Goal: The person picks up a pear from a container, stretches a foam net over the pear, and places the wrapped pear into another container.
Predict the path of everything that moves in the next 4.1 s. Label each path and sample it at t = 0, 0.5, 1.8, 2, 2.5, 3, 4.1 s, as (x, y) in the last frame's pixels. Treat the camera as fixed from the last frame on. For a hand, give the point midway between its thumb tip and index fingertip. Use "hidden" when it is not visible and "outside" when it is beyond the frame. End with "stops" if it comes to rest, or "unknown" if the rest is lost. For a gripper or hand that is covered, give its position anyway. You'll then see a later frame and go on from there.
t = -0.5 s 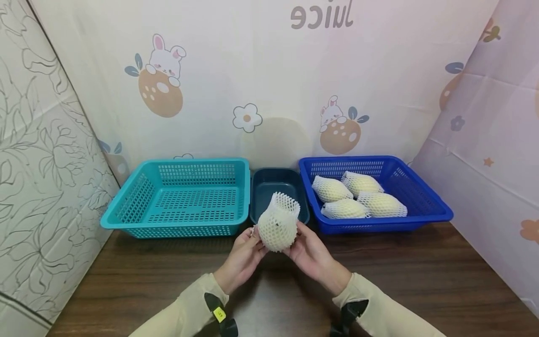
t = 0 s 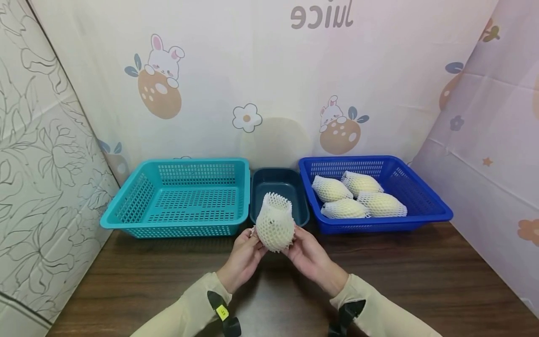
pear wrapped in white foam net: (275, 226) (276, 227) (279, 233) (281, 234) (295, 214) (346, 167) (357, 178)
left hand: (269, 226) (269, 228) (276, 235) (278, 237) (277, 228) (241, 213) (234, 227)
right hand: (295, 222) (294, 224) (285, 232) (286, 235) (303, 214) (355, 169) (369, 177)

